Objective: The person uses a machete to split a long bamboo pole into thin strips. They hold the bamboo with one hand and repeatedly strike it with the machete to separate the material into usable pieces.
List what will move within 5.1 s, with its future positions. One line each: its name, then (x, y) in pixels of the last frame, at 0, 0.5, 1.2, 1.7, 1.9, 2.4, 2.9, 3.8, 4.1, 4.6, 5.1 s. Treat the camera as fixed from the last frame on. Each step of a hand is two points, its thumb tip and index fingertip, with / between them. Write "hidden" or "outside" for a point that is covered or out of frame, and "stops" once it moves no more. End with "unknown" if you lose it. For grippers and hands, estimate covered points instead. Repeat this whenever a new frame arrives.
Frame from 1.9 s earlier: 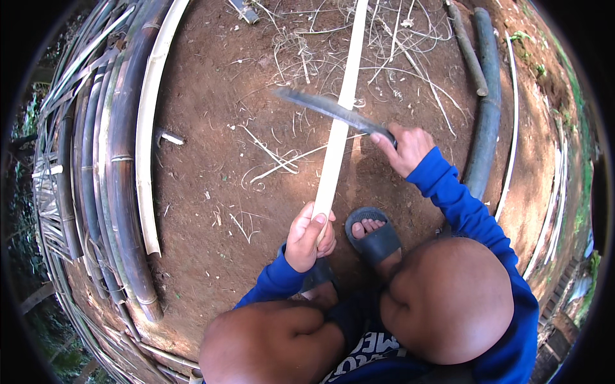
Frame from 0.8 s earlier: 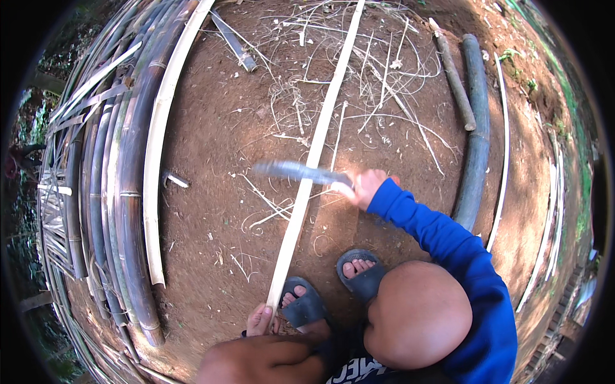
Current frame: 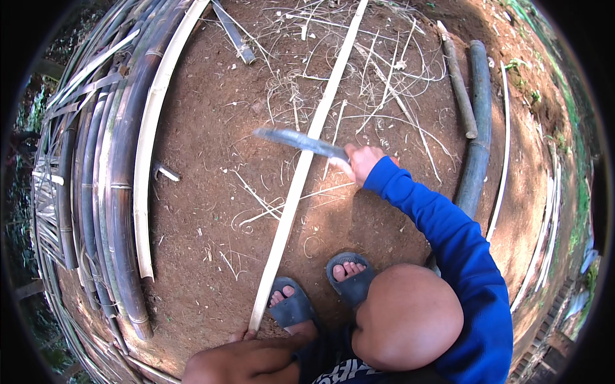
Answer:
machete with reddish handle: (322, 148) (337, 141) (349, 121) (342, 128) (335, 150) (341, 122) (338, 125) (346, 97) (329, 155) (307, 198) (312, 201)
long shaved bamboo strip: (307, 156) (305, 162) (307, 163) (303, 162) (300, 166) (302, 167) (301, 169) (302, 166) (297, 173) (298, 170) (296, 177)
left hand: (267, 339)/(264, 341) (273, 339)/(269, 341) (273, 345)/(268, 345) (276, 350)/(271, 349) (276, 352)/(272, 351) (278, 355)/(274, 352) (277, 357)/(273, 353) (279, 357)/(277, 351) (279, 354)/(278, 349) (276, 356)/(276, 349) (273, 365)/(273, 357)
right hand: (338, 159)/(357, 153) (350, 153)/(369, 144) (362, 141)/(379, 141) (359, 135)/(382, 140) (353, 147)/(378, 146) (353, 138)/(374, 143) (351, 140)/(375, 140) (352, 115)/(375, 126) (343, 156)/(365, 149) (330, 202)/(347, 183) (329, 213)/(355, 200)

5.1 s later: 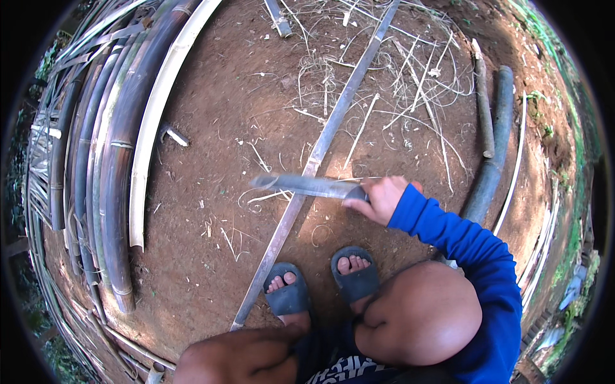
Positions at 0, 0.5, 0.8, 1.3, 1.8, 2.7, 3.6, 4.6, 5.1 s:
machete with reddish handle: (332, 189) (365, 137) (353, 132) (435, 112) (572, 129) hidden (436, 130) (279, 88) (219, 116)
long shaved bamboo strip: (315, 161) (336, 146) (333, 134) (378, 125) (521, 164) (522, 191) stops
wide split bamboo half: (154, 113) (154, 113) (154, 113) (154, 113) (154, 113) (137, 100) (150, 134) (133, 107) (168, 90)
left hand: (290, 363)/(287, 353) (285, 345)/(279, 336) (267, 297)/(260, 295) (254, 279)/(242, 282) (330, 249)/(335, 227) (162, 175)/(132, 167) (211, 283)/(197, 271) (171, 247)/(151, 238) (198, 215)/(178, 207)
right hand: (349, 204)/(374, 195) (347, 155)/(351, 163) (323, 156)/(335, 159) (409, 112)/(408, 116) (552, 132)/(553, 140) (470, 267)/(476, 266) (422, 160)/(428, 152) (264, 102)/(276, 100) (201, 112)/(208, 99)

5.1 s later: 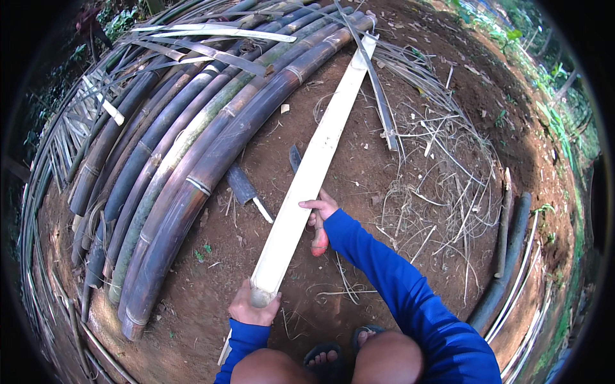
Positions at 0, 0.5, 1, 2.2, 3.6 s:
machete with reddish handle: (313, 209) (332, 225) (340, 270) (399, 273) (422, 292)
wide split bamboo half: (307, 182) (341, 197) (374, 263) (267, 172) (347, 123)
dark-backed bamboo slat: (373, 77) (437, 89) (492, 150) (432, 157) (448, 152)
narrow pale bamboo slat: hidden (472, 83) (498, 135) (461, 140) (461, 140)
left hand: (277, 296)/(256, 281) (285, 310)/(262, 292) (282, 372)/(261, 355) (176, 296)/(161, 284) (325, 106)/(319, 104)
right hand: (302, 201)/(304, 186) (324, 230)/(328, 211) (333, 313)/(334, 302) (415, 306)/(409, 278) (470, 258)/(465, 269)

